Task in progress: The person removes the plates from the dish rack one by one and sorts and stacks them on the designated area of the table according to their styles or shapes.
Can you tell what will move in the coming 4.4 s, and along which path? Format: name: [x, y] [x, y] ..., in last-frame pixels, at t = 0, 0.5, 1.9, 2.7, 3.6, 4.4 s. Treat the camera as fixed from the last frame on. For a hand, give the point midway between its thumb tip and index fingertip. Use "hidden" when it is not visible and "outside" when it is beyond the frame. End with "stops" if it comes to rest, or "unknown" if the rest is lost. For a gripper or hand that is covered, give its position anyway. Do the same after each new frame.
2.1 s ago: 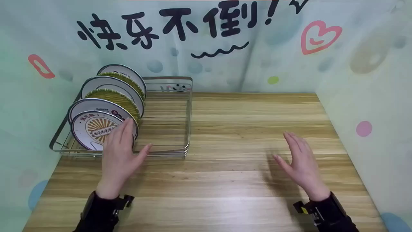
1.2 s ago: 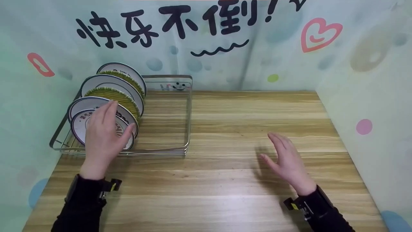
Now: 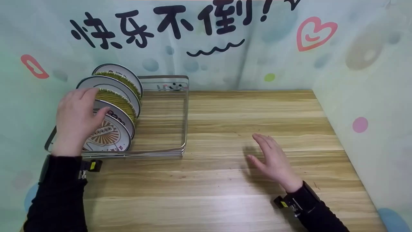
white plate with red Chinese characters: [105, 113] [105, 113] [105, 114] [114, 113] [128, 111] [150, 104]
left hand: [101, 94] [101, 97] [100, 100] [103, 94] [110, 87] [122, 78]
right hand: [250, 141] [249, 139] [243, 131] [243, 129] [238, 126] [235, 126]

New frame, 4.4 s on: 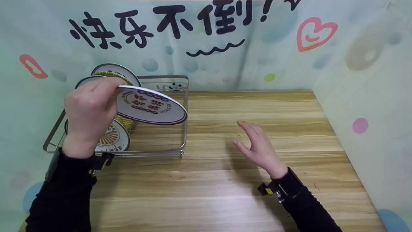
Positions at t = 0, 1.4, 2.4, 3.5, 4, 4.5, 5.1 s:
white plate with red Chinese characters: [148, 104] [182, 113] [202, 121] [229, 115] [243, 114] [256, 114] [269, 115]
left hand: [120, 78] [151, 89] [175, 103] [171, 108] [162, 112] [153, 114] [138, 112]
right hand: [235, 127] [220, 127] [232, 123] [256, 118] [267, 118] [279, 118] [291, 119]

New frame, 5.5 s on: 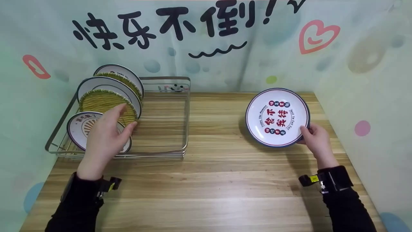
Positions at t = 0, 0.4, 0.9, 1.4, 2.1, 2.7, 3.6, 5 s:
white plate with red Chinese characters: [277, 118] [281, 119] [285, 121] [286, 122] [286, 123] stops
left hand: [129, 110] [123, 107] [118, 106] [116, 102] [114, 94] [113, 90] [113, 87] [107, 82]
right hand: [299, 122] [302, 123] [305, 125] [306, 126] [305, 128] [305, 130] [312, 127] [302, 117]

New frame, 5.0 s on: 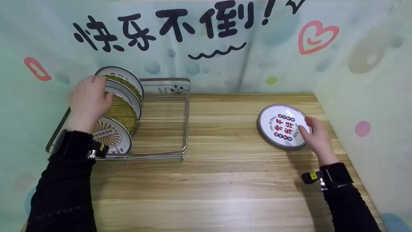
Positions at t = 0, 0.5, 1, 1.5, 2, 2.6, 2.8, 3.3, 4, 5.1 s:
white plate with black flower emblem: [113, 91] [113, 91] [113, 91] [113, 91] [110, 96] [110, 97] [109, 97] [108, 99] [111, 100] [138, 95]
left hand: [107, 84] [111, 84] [117, 82] [117, 83] [116, 85] [114, 84] [113, 85] [112, 84] [109, 82] [122, 74]
right hand: [302, 117] [293, 117] [287, 117] [281, 119] [276, 118] [268, 118] [267, 118] [263, 118] [261, 118] [257, 118]

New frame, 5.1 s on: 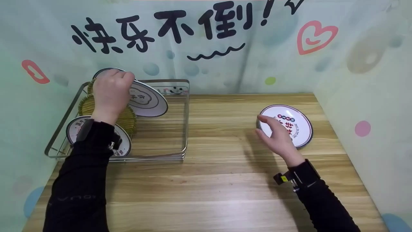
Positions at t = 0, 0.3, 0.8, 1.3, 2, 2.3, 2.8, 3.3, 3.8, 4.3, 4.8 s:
white plate with black flower emblem: [136, 97] [146, 94] [151, 90] [161, 90] [173, 96] [179, 99] [186, 100] [196, 103] [204, 107] [212, 109] [219, 109]
left hand: [120, 76] [124, 73] [127, 66] [134, 64] [147, 68] [152, 70] [160, 72] [171, 75] [180, 78] [188, 83] [188, 81]
right hand: [257, 119] [254, 118] [251, 119] [246, 119] [238, 119] [233, 119] [226, 119] [222, 119] [230, 117] [240, 116] [245, 117]

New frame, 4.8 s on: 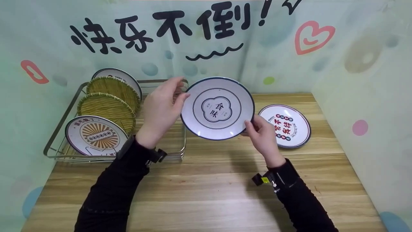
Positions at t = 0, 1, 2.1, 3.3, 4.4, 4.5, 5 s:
white plate with black flower emblem: [217, 108] [229, 111] [249, 114] [273, 117] [288, 122] stops
left hand: [187, 81] [178, 95] [156, 108] [139, 113] [121, 112] [118, 111] [110, 111]
right hand: [243, 117] [254, 118] [272, 121] [296, 124] [307, 130] stops

